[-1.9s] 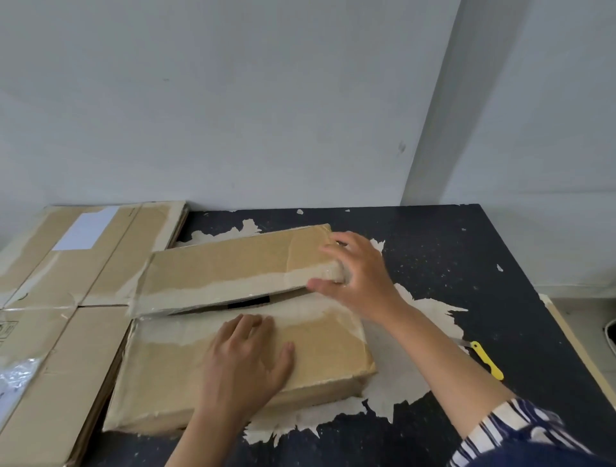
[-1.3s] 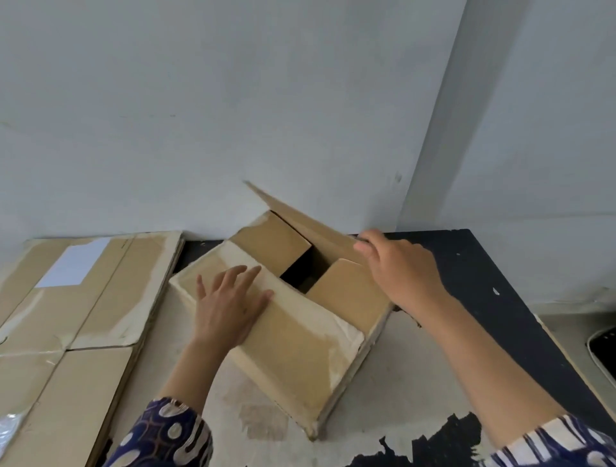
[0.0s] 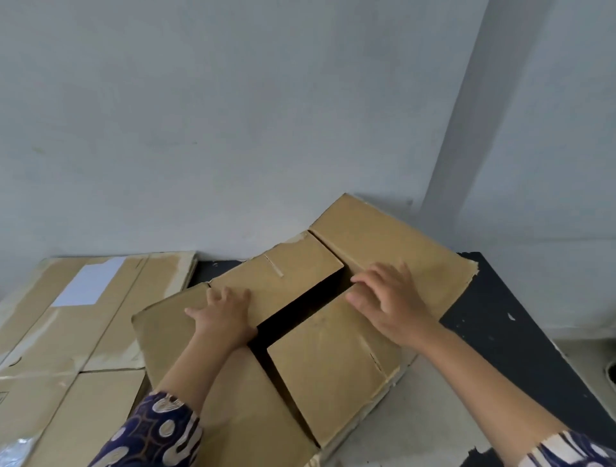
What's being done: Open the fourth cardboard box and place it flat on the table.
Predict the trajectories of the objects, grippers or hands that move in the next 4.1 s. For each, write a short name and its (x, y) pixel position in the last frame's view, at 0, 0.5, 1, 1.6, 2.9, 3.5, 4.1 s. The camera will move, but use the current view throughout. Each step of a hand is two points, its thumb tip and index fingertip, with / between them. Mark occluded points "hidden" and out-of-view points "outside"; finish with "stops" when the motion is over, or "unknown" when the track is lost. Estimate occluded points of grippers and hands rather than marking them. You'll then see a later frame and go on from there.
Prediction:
brown PICO cardboard box with barcode label: (294, 332) (318, 340) (309, 346) (304, 350) (379, 342) (398, 364) (385, 352)
left hand: (252, 324)/(247, 290) (209, 256)/(200, 243) (225, 283)/(201, 263) (191, 339)/(173, 313) (312, 314)/(291, 340) (363, 244)/(379, 257) (327, 318)/(304, 283)
right hand: (353, 289)/(350, 284) (417, 428)/(395, 366) (371, 424)/(369, 367) (344, 351)/(342, 308) (469, 268)/(463, 210) (385, 286)/(407, 241) (405, 279)/(430, 218)

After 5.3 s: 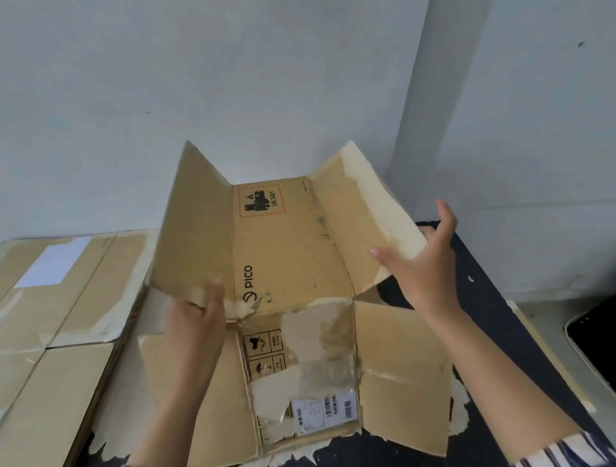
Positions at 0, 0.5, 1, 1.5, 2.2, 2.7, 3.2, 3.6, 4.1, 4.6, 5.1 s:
brown PICO cardboard box with barcode label: (296, 308) (289, 303) (288, 316) (289, 321) (282, 329) (278, 331) (126, 332) outside outside outside outside
left hand: (219, 277)/(207, 271) (219, 293)/(177, 288) (269, 313)/(248, 291) (277, 365)/(253, 327) (239, 335)/(202, 314) (227, 325)/(191, 295) (82, 314)/(41, 274) outside outside outside outside
right hand: (373, 249)/(426, 201) (363, 275)/(384, 252) (319, 309)/(332, 284) (326, 356)/(340, 320) (350, 335)/(387, 310) (351, 330)/(382, 291) (241, 316)/(285, 267) (82, 341)/(132, 293) (67, 352)/(119, 311) (74, 344)/(108, 315) (64, 361)/(101, 326)

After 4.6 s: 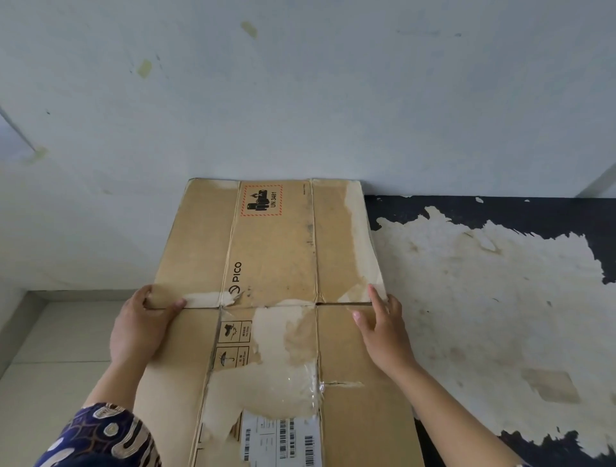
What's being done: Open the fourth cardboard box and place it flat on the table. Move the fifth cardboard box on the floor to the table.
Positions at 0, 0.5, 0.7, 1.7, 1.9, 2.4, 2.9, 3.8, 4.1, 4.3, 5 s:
brown PICO cardboard box with barcode label: (269, 310) (273, 312) (269, 304) (345, 291) stops
left hand: (184, 298)/(152, 286) (238, 319)/(215, 291) (256, 315)/(229, 290) outside outside outside outside outside outside outside outside
right hand: (354, 306)/(372, 276) (360, 323)/(378, 288) (399, 326)/(410, 294) outside outside outside outside outside outside outside outside

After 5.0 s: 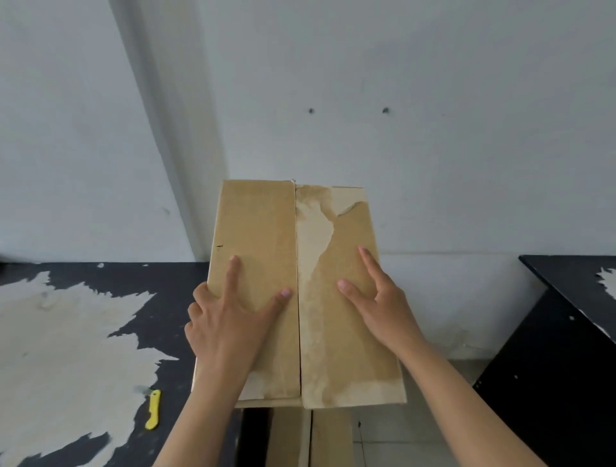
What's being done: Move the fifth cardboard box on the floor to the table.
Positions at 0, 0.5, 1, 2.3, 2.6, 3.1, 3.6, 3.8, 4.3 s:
brown PICO cardboard box with blank white label: (298, 292) (89, 335) outside outside outside outside outside (15, 337) outside
left hand: (288, 284)/(229, 252) (64, 322)/(16, 275) outside outside outside outside outside outside outside
right hand: (336, 277)/(361, 239) (136, 313)/(189, 264) (7, 333)/(81, 290) outside/(39, 307) outside/(35, 266) outside outside/(49, 295) outside/(50, 295) outside/(13, 306)

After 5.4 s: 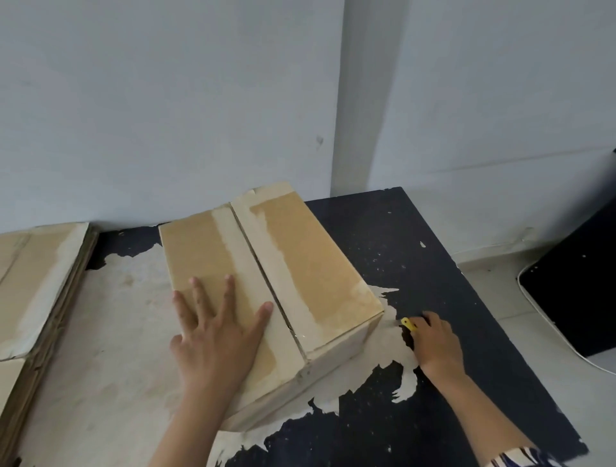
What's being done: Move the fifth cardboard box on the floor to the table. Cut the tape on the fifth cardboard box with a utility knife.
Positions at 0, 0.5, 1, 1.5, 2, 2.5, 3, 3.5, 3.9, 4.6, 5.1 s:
brown PICO cardboard box with blank white label: (269, 300) (269, 300) (269, 300) (269, 300) (269, 300) (269, 300) (269, 300) (269, 300) (269, 300) (271, 295) (235, 297)
yellow utility knife: (409, 324) (411, 251) (229, 189) (216, 207) (217, 209) (224, 221) (243, 260) (282, 338) (292, 358) (311, 257) (281, 216)
left hand: (268, 301)/(226, 270) (248, 272)/(217, 242) (231, 231)/(225, 211) (228, 231)/(223, 212) (215, 227)/(217, 213) (212, 227)/(215, 214) (213, 228)/(215, 215) (241, 241)/(221, 218) (235, 238)/(227, 223) (269, 293)/(275, 294) (286, 290)/(267, 288)
right hand: (412, 328)/(412, 310) (406, 257)/(405, 244) (242, 194)/(232, 188) (235, 220)/(230, 197) (240, 212)/(235, 207) (246, 224)/(242, 226) (267, 261)/(260, 260) (304, 335)/(289, 315) (316, 365)/(299, 325) (319, 266)/(312, 242) (302, 233)/(288, 207)

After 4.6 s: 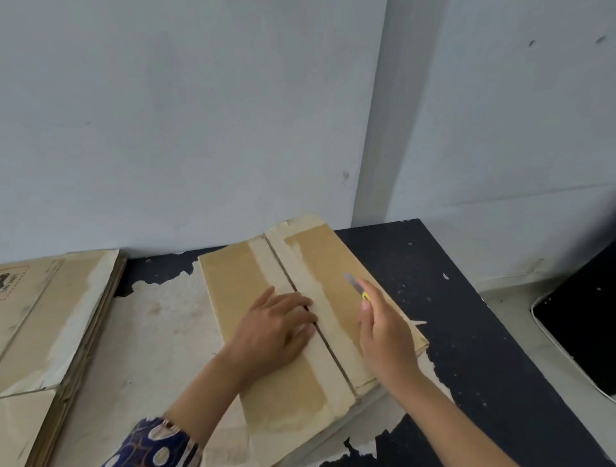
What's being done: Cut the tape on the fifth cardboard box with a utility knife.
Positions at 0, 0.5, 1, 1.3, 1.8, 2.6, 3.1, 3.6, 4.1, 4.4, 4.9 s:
brown PICO cardboard box with blank white label: (308, 327) (273, 329) (257, 328) (245, 329) (239, 326) stops
yellow utility knife: (362, 292) (325, 252) (351, 255) (356, 269) (361, 283) (351, 288) (347, 291) (372, 290) (352, 278) (348, 280) (346, 285)
left hand: (312, 326)/(315, 326) (332, 324)/(307, 320) (314, 303)/(315, 297) (334, 300)/(316, 291) (332, 289)/(319, 276) (328, 287)/(319, 277) (330, 289)/(323, 280) (309, 280)/(314, 276) (315, 287)/(278, 259) (307, 281)/(277, 268) (311, 286)/(278, 255)
right hand: (363, 299)/(352, 275) (338, 265)/(324, 240) (352, 259)/(340, 240) (353, 272)/(348, 255) (366, 286)/(348, 266) (360, 291)/(343, 274) (358, 293)/(340, 276) (375, 291)/(359, 279) (357, 278)/(340, 265) (354, 280)/(336, 267) (352, 281)/(335, 270)

